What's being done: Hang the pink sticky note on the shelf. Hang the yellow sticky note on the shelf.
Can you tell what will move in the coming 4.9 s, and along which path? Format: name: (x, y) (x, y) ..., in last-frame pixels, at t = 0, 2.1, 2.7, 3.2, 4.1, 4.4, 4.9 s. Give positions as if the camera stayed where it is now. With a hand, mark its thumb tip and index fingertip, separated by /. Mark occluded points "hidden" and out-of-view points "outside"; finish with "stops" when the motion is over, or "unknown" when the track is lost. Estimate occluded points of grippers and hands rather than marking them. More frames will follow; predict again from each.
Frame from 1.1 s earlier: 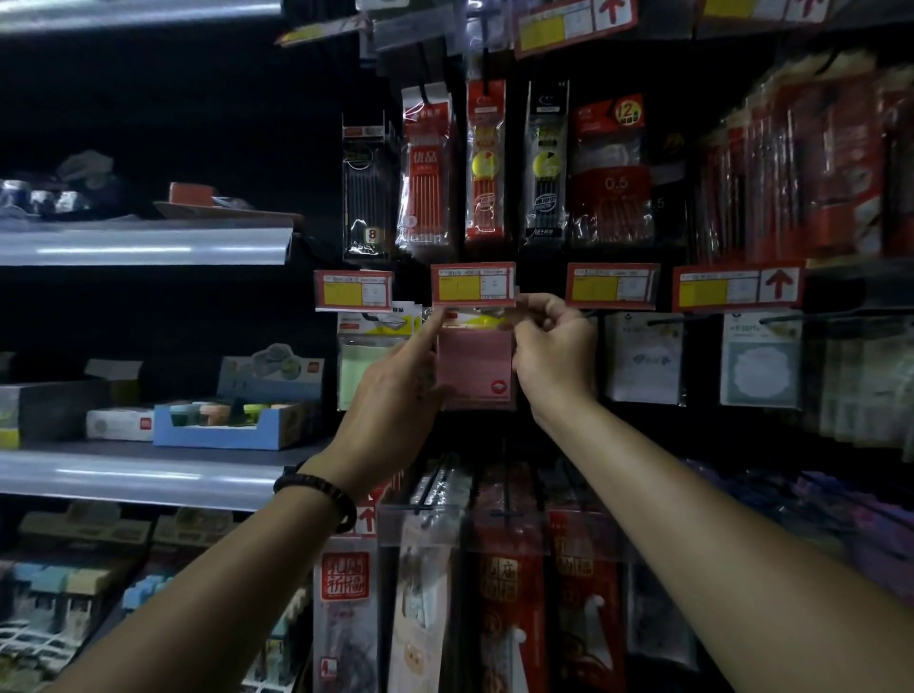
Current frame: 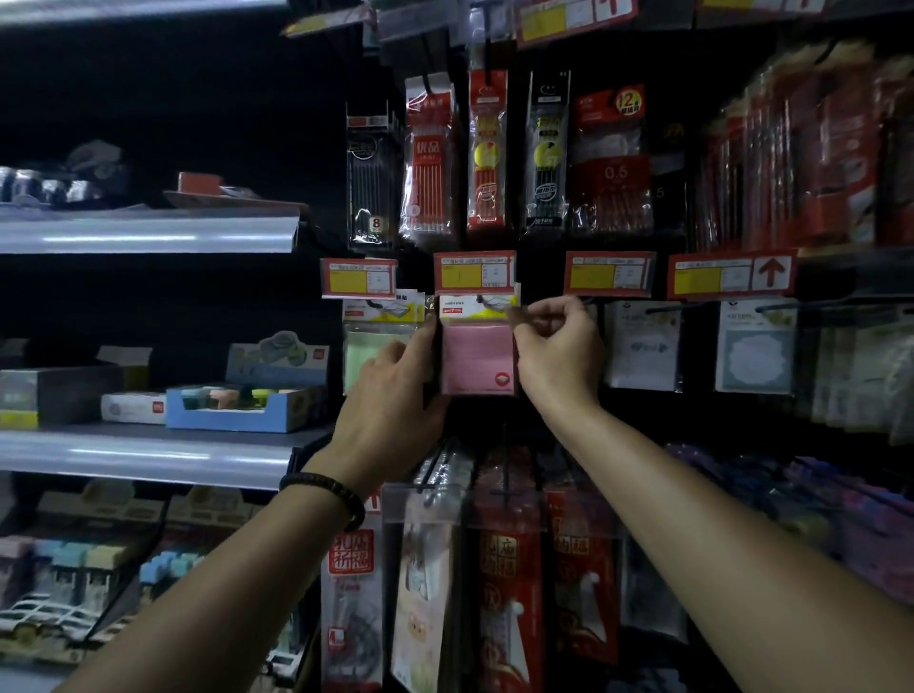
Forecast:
green sticky note pack: hidden outside outside outside (429, 487) (373, 391) (364, 356)
green sticky note pack: hidden hidden hidden outside (308, 599) (264, 491) (273, 440)
left hand: (447, 389)/(433, 309) outside outside outside (333, 568)/(386, 449) (304, 458)/(335, 341) (307, 412)/(334, 310)
right hand: (515, 307)/(530, 311) outside outside outside (443, 406)/(439, 429) (402, 328)/(395, 351) (397, 312)/(387, 314)

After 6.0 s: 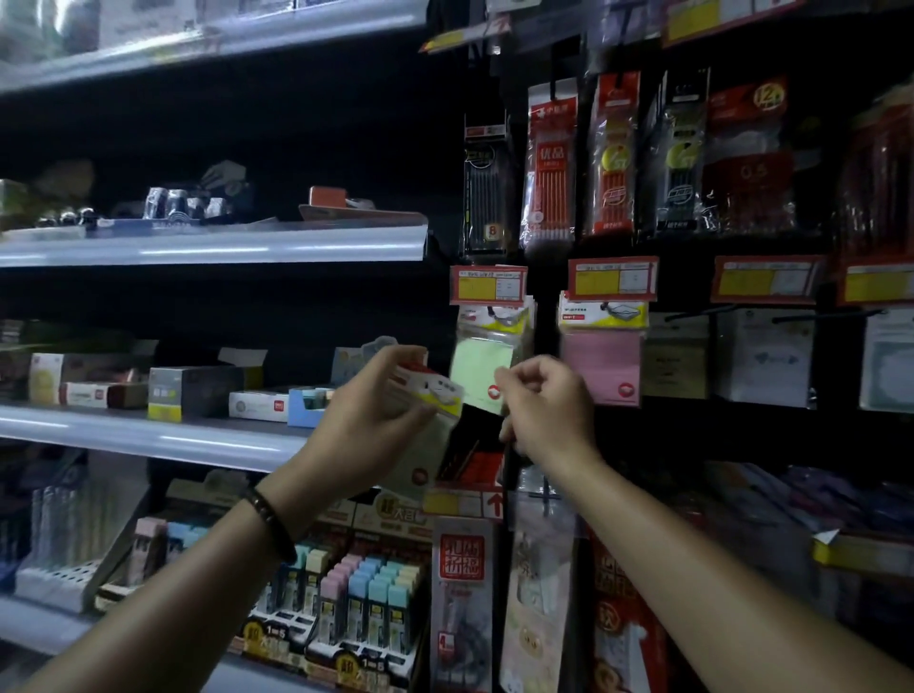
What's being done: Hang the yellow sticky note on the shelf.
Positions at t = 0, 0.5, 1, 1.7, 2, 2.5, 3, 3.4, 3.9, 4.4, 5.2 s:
green sticky note pack: (420, 436) (475, 398) (489, 358) (487, 360) (489, 358) (486, 359) (496, 348) stops
left hand: (430, 401)/(427, 350) (483, 397)/(463, 342) (478, 392)/(465, 312) (476, 389)/(452, 303) (478, 386)/(453, 300) (475, 390)/(460, 312) (477, 426)/(462, 371) outside outside outside outside
right hand: (501, 371)/(509, 387) (507, 356)/(501, 377) (521, 304)/(518, 320) (523, 310)/(513, 322) (525, 299)/(517, 323) (514, 313)/(522, 322) (544, 421)/(564, 454) outside outside outside outside

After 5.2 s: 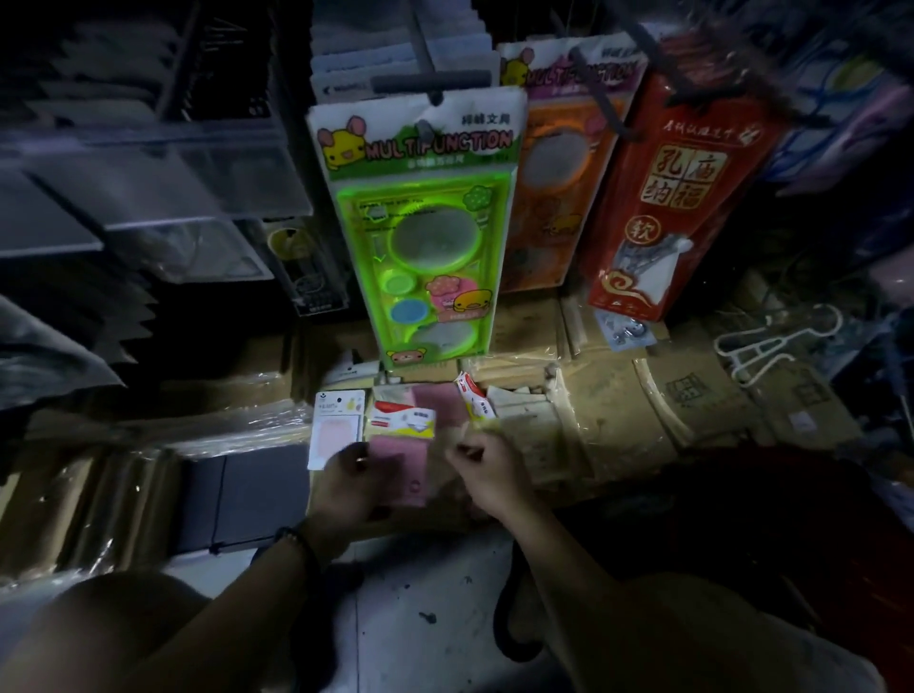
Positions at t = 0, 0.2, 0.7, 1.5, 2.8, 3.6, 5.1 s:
pink sticky note pack: (451, 404) (435, 399) (438, 408) (266, 542) hidden hidden hidden
pink sticky note pack: (400, 454) (341, 452) (325, 465) hidden hidden hidden hidden
left hand: (403, 455)/(399, 453) (345, 458)/(342, 453) (324, 466)/(323, 461) (276, 540)/(281, 483) unknown
right hand: (444, 453)/(452, 460) (424, 411)/(443, 383) (417, 441)/(429, 409) (348, 615)/(270, 582) unknown

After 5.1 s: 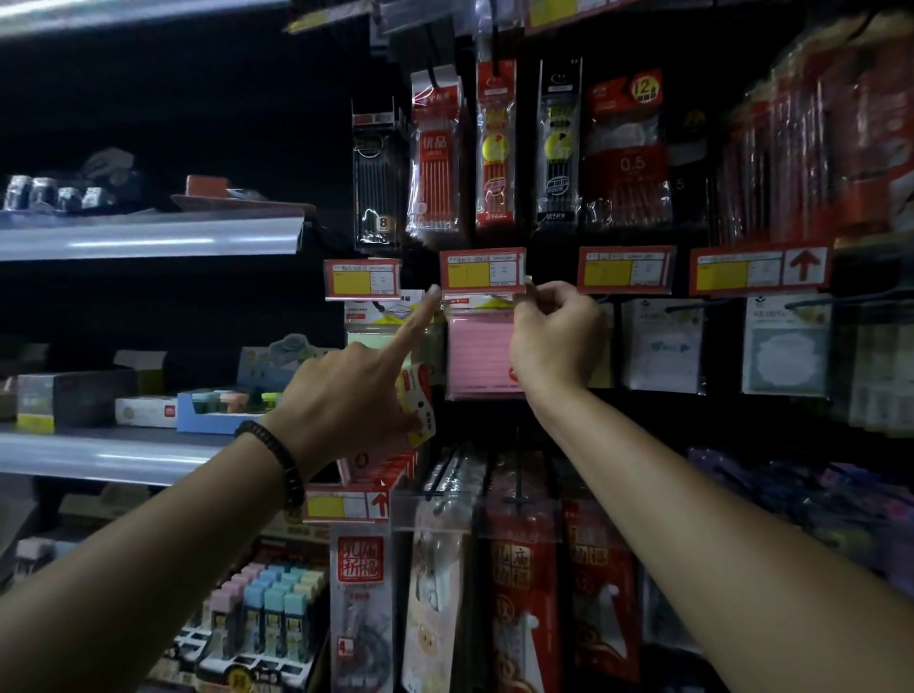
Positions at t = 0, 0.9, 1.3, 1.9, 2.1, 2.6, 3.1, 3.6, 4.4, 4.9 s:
pink sticky note pack: (483, 347) (489, 325) (489, 325) hidden hidden hidden hidden hidden hidden hidden
pink sticky note pack: (400, 429) (424, 440) (479, 405) (486, 350) stops
left hand: (421, 419)/(428, 288) (420, 399)/(405, 379) (470, 403)/(425, 352) (455, 389)/(446, 300) (454, 389)/(453, 304) (462, 384)/(449, 299) (463, 394)/(461, 319) outside outside outside
right hand: (524, 283)/(520, 301) (501, 390)/(511, 425) (518, 351)/(508, 384) (531, 302)/(516, 302) (527, 293)/(513, 300) (527, 292)/(515, 308) (523, 316)/(541, 328) (588, 569)/(604, 611) outside outside

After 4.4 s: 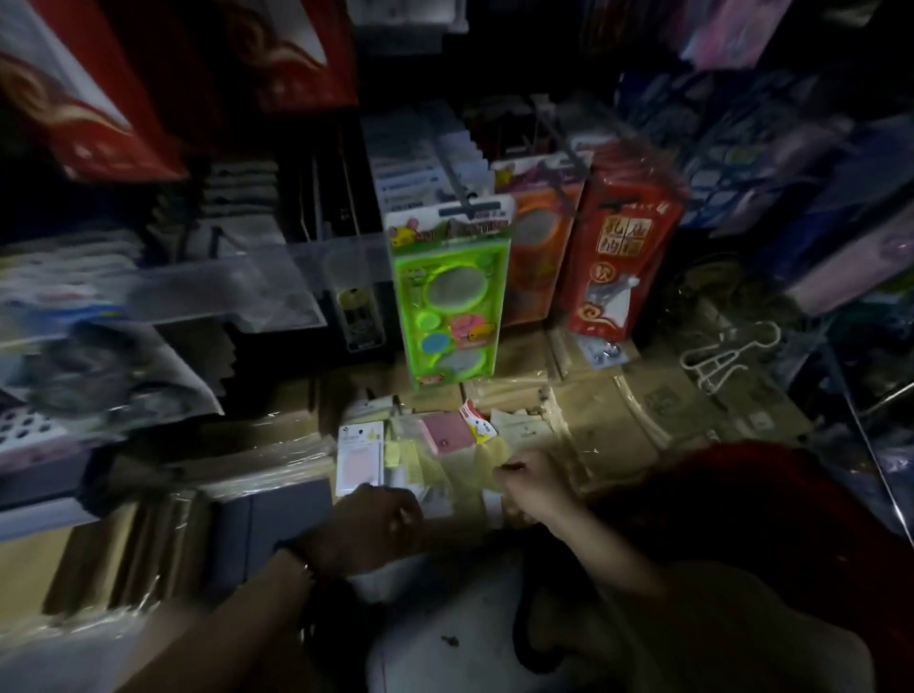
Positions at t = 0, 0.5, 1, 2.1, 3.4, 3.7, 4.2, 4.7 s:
pink sticky note pack: (456, 429) (452, 419) (440, 450) (423, 502) hidden hidden hidden hidden
yellow sticky note pack: (520, 439) (520, 439) (520, 439) (529, 451) (294, 433) hidden hidden hidden
left hand: (419, 532)/(416, 533) (419, 496)/(419, 488) (404, 457)/(398, 453) (415, 498)/(412, 490) (224, 472)/(233, 372) unknown
right hand: (494, 475)/(501, 497) (420, 436)/(472, 436) (422, 482)/(451, 442) (513, 490)/(548, 456) (368, 388)/(334, 418) unknown

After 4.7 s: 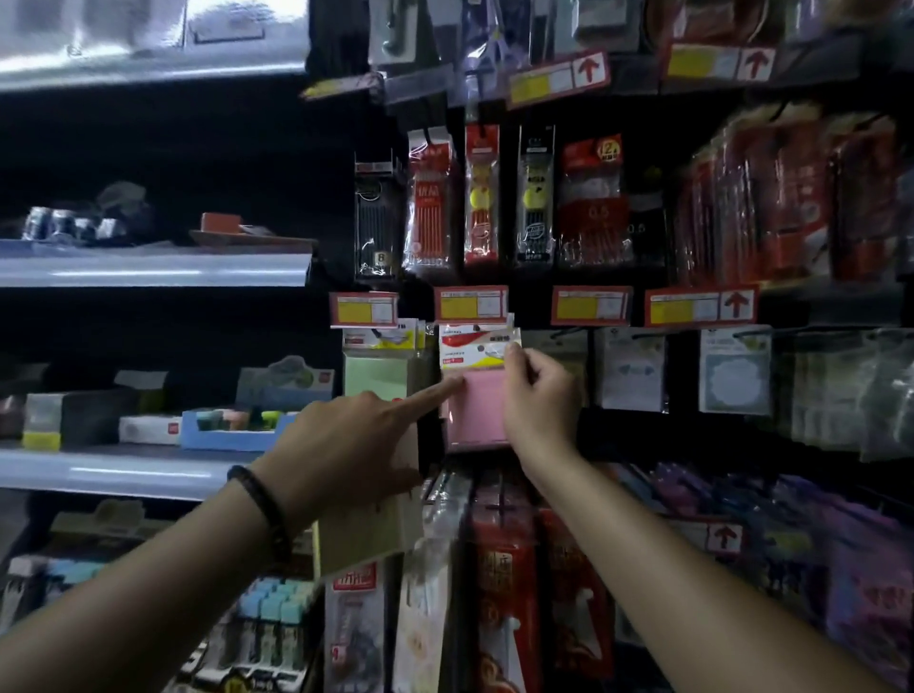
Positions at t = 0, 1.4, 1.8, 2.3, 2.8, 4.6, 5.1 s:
pink sticky note pack: (477, 390) (476, 367) (476, 367) (476, 367) (476, 367) hidden hidden
yellow sticky note pack: (368, 507) (405, 484) (538, 466) (583, 394) (575, 366) hidden hidden
left hand: (426, 470)/(465, 364) (408, 419)/(407, 369) (510, 407)/(498, 355) (567, 424)/(563, 345) (560, 411)/(546, 314) unknown
right hand: (511, 344)/(507, 388) (518, 379)/(527, 400) (570, 429)/(554, 446) (630, 349)/(605, 375) (621, 319)/(602, 340) outside outside

